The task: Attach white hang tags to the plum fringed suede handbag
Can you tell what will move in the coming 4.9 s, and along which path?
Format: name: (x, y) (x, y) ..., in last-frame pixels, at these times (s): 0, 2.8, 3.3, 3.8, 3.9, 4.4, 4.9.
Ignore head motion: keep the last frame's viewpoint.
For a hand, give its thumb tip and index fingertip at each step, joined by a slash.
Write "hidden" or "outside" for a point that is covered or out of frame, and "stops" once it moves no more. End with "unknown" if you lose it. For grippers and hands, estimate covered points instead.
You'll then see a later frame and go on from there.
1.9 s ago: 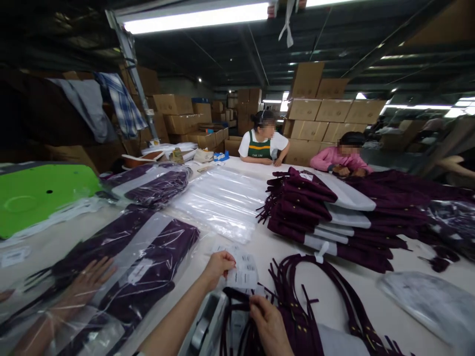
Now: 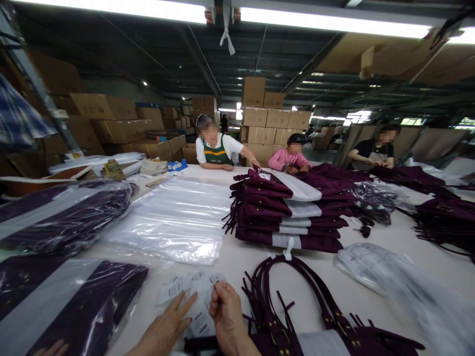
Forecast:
white rectangular barcode hang tag: (203, 318) hidden outside outside outside outside outside

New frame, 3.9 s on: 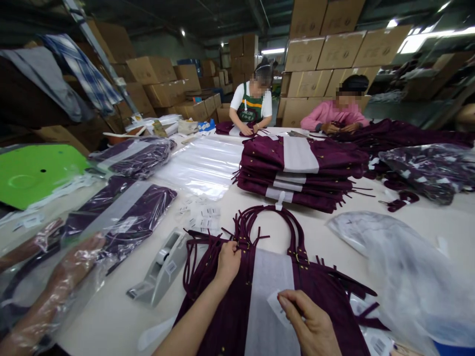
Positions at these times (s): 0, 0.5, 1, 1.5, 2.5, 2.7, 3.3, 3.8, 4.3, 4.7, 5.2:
white rectangular barcode hang tag: (280, 307) (271, 295) (264, 285) (265, 292) (245, 274) (254, 280) (255, 270) stops
left hand: (237, 253)/(239, 248) (237, 248)/(239, 242) (233, 245)/(236, 248) (230, 244)/(233, 249) (250, 260)/(255, 257) (253, 257)/(253, 260) (249, 256)/(251, 259) stops
right hand: (282, 298)/(278, 303) (262, 252)/(258, 258) (251, 247)/(248, 251) (256, 270)/(260, 265) (252, 251)/(253, 258) (251, 252)/(252, 258) (255, 252)/(256, 250) (254, 251)/(256, 251) (253, 252)/(254, 255) stops

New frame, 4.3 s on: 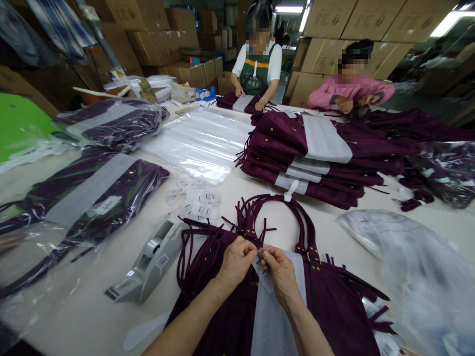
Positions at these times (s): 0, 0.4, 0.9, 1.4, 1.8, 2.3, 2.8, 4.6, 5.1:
white rectangular barcode hang tag: (263, 273) (263, 273) (264, 274) (263, 274) (261, 272) (259, 273) (260, 274) (232, 295) (232, 295)
left hand: (253, 250)/(257, 254) (253, 249)/(256, 254) (254, 251)/(256, 256) (251, 252)/(256, 256) (252, 252)/(256, 258) (251, 252)/(255, 258) (248, 256)/(250, 247) (246, 265)/(248, 243) (249, 264)/(250, 239)
right hand: (262, 251)/(261, 252) (263, 251)/(262, 253) (262, 250)/(261, 253) (260, 251)/(260, 255) (260, 253)/(259, 256) (260, 253)/(258, 256) (263, 273)/(265, 264) unknown

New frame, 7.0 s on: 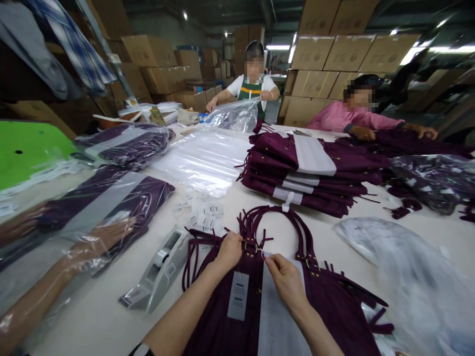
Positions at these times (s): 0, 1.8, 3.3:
small glossy white hang tag: (267, 256) (270, 299) (248, 264)
left hand: (239, 243)/(245, 246) (243, 245)/(246, 244) (246, 288)/(246, 279)
right hand: (267, 257)/(268, 269) (255, 259)/(252, 249) (248, 264)/(257, 269)

